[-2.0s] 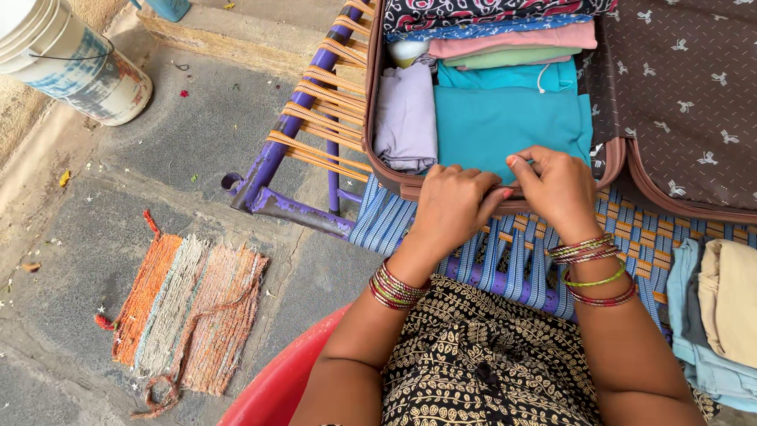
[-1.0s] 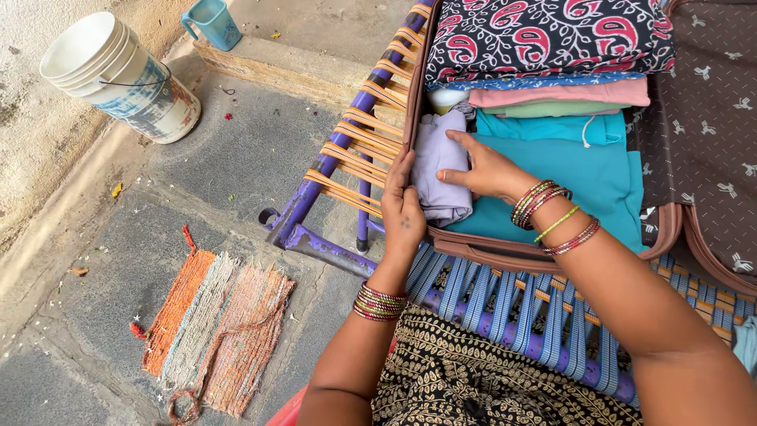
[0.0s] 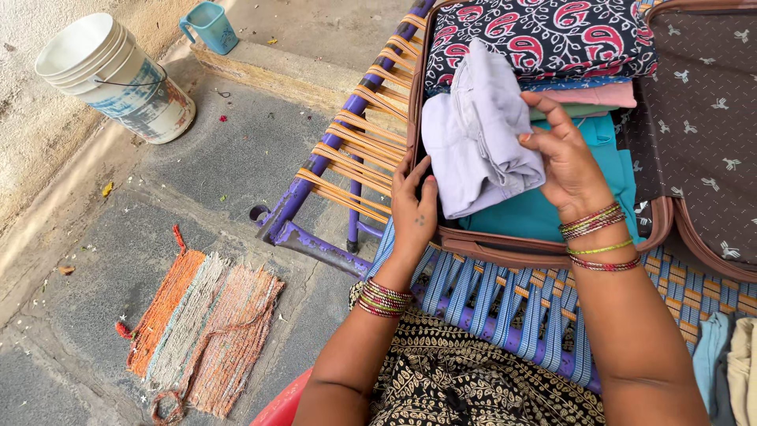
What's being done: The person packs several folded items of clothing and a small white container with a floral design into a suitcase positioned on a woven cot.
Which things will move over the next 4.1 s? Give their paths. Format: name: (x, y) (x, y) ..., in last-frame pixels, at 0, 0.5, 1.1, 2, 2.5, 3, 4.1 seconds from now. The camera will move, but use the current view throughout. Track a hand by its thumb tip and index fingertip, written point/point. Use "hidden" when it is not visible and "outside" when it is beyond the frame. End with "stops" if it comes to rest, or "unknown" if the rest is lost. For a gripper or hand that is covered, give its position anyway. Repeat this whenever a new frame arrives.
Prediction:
folded lavender garment: (483, 133) (486, 167) (423, 206) (315, 217) (303, 222) stops
left hand: (428, 182)/(426, 159) (438, 186)/(444, 166) (362, 205)/(349, 172) (279, 234)/(263, 202) (359, 223)/(337, 197) (493, 195)/(487, 162) (510, 213)/(486, 155)
right hand: (523, 142)/(521, 100) (576, 183)/(545, 149) (476, 225)/(487, 179) (364, 238)/(361, 205) (364, 249)/(351, 213) (493, 191)/(487, 145) (548, 202)/(544, 163)

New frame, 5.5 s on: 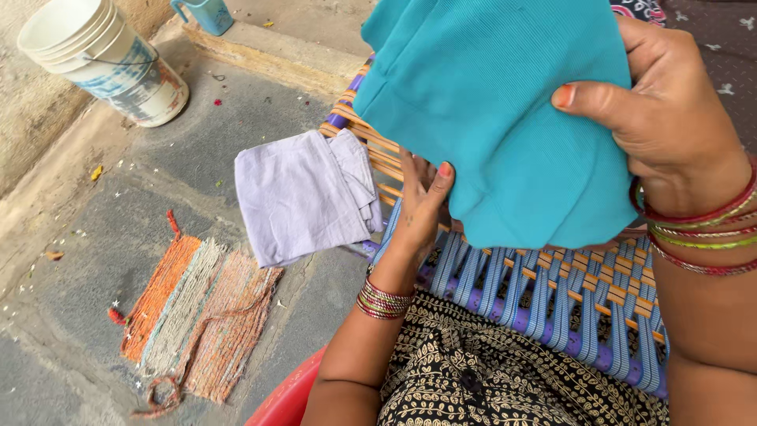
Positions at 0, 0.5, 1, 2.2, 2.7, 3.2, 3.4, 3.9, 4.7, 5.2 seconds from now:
folded teal garment with seam: (503, 112) (315, 159) (313, 185) stops
black and pink paisley cloth: (636, 12) (636, 12) (636, 12) (636, 12) (636, 12) (636, 12) (636, 12) (636, 12) outside outside
blue floral cloth: (562, 53) (562, 53) (562, 53) (562, 53) (562, 53) (562, 53) (562, 53) (562, 53) outside (539, 36)
left hand: (450, 169)/(406, 132) (248, 170)/(240, 145) (263, 180)/(252, 170) (249, 183)/(243, 194) (327, 176)/(301, 151) (475, 136)/(481, 92) (482, 142)/(484, 98) (482, 142)/(474, 91) (481, 146)/(478, 119) (483, 147)/(479, 123)
right hand: (557, 99)/(546, 55) (365, 143)/(369, 84) (357, 219)/(347, 180) (362, 264)/(341, 214) (383, 247)/(368, 213) (480, 139)/(481, 102) (499, 104)/(499, 55) (490, 58)/(483, 6) outside (509, 93)/(522, 28)

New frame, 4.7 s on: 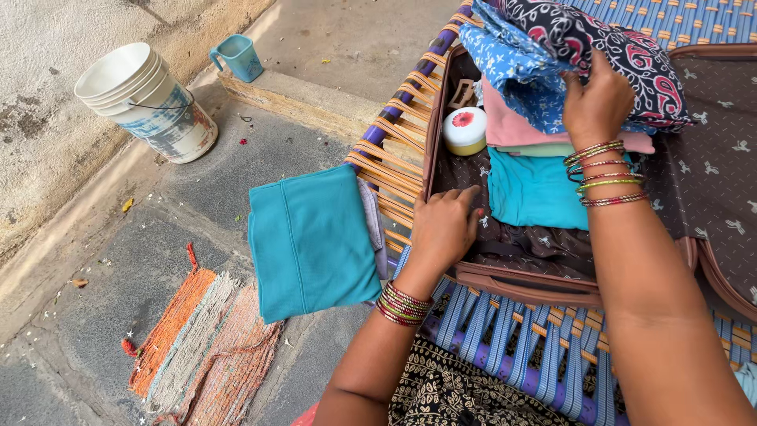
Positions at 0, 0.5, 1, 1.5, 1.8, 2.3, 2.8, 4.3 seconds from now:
black and pink paisley cloth: (603, 57) (574, 89) (574, 81) (610, 73) (564, 74) (485, 145) (335, 180) (313, 237)
blue floral cloth: (520, 69) (520, 136) stops
left hand: (480, 213)/(476, 188) (482, 214)/(477, 191) (482, 211)/(475, 189) (482, 211)/(477, 194) (471, 195)/(457, 168) (374, 208)/(343, 170) (260, 247)/(242, 236) (480, 202)/(477, 166)
right hand: (563, 76)/(586, 56) (506, 161)/(516, 105) (516, 112)/(519, 86) (606, 64)/(594, 84) (611, 72)/(594, 96) (663, 56)/(618, 41) (411, 109)/(402, 86) (481, 167)/(482, 123)

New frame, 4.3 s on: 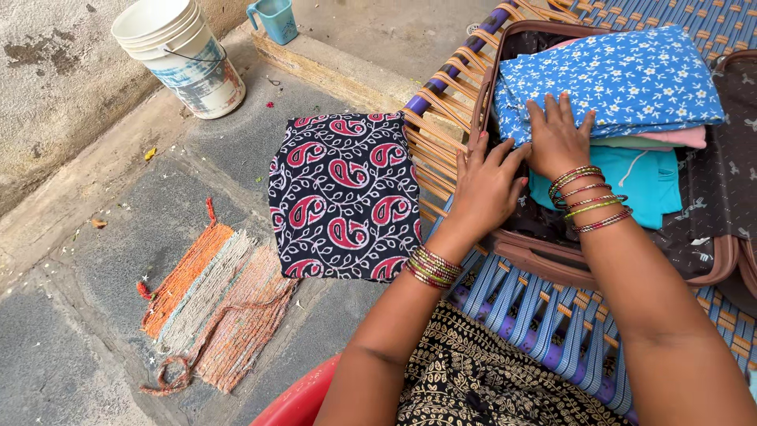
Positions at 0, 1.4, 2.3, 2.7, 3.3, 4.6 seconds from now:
blue floral cloth: (609, 85) (597, 102) (439, 131) (384, 175) (362, 175) (343, 191)
left hand: (524, 181)/(527, 143) (509, 178)/(437, 138) (288, 164)/(300, 145) (363, 179)/(327, 157) (307, 180)/(293, 130) (407, 210)/(380, 168)
right hand: (522, 148)/(531, 103) outside (543, 100)/(566, 54) (405, 236)/(404, 213) (432, 196)/(437, 161) (408, 241)/(406, 207)

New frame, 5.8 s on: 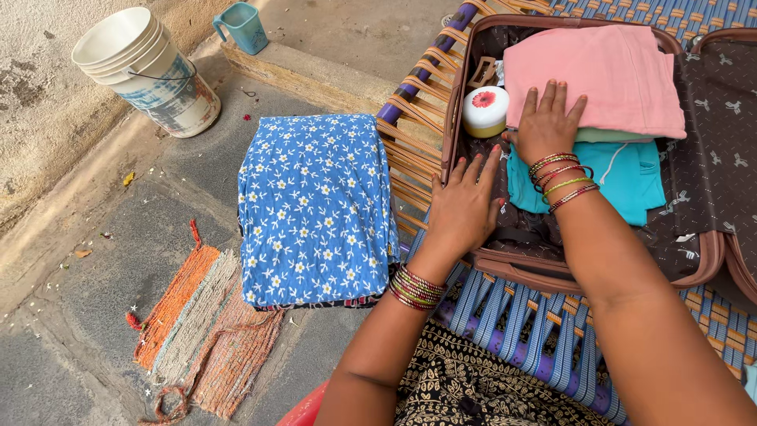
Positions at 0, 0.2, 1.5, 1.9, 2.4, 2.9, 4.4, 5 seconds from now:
folded pink garment: (594, 80) (593, 81) (344, 194) (309, 211) (307, 216) (311, 207) stops
left hand: (499, 203)/(494, 145) (501, 202)/(494, 146) (256, 224)/(237, 196) (279, 239)/(217, 234) (248, 239)/(216, 226) (369, 200)/(343, 167) stops
right hand: (507, 135)/(533, 89) (526, 110)/(538, 92) (474, 54)/(464, 66) (365, 193)/(359, 157) (393, 169)/(386, 151) (380, 178)/(379, 165) (415, 120)/(417, 121) (407, 129)/(410, 129)

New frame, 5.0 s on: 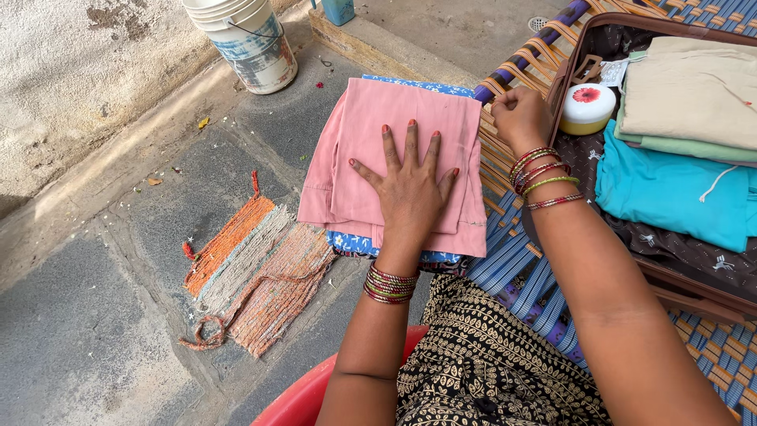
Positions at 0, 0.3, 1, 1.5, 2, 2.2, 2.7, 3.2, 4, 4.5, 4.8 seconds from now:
folded beige garment: (693, 91) (693, 91) (693, 91) (693, 91) (693, 91) (693, 91) (693, 91) (693, 91) (699, 81) (723, 137) (703, 156)
left hand: (456, 171)/(436, 134) (457, 171)/(437, 134) (458, 172)/(436, 136) (459, 173)/(438, 136) (462, 175)/(440, 137) (461, 173)/(439, 137) (503, 192)/(494, 146) (613, 190)/(623, 143) (618, 213)/(641, 154) (631, 174)/(604, 106) (623, 155)/(579, 109)
right hand: (495, 107)/(498, 107) (489, 114)/(493, 107) (513, 91)/(506, 99) (485, 98)/(486, 97) (462, 120)/(467, 88) (469, 115)/(474, 107) (490, 135)/(485, 128) (622, 128)/(630, 112) (662, 127)/(669, 101) (694, 147)/(693, 132) (750, 107)/outside

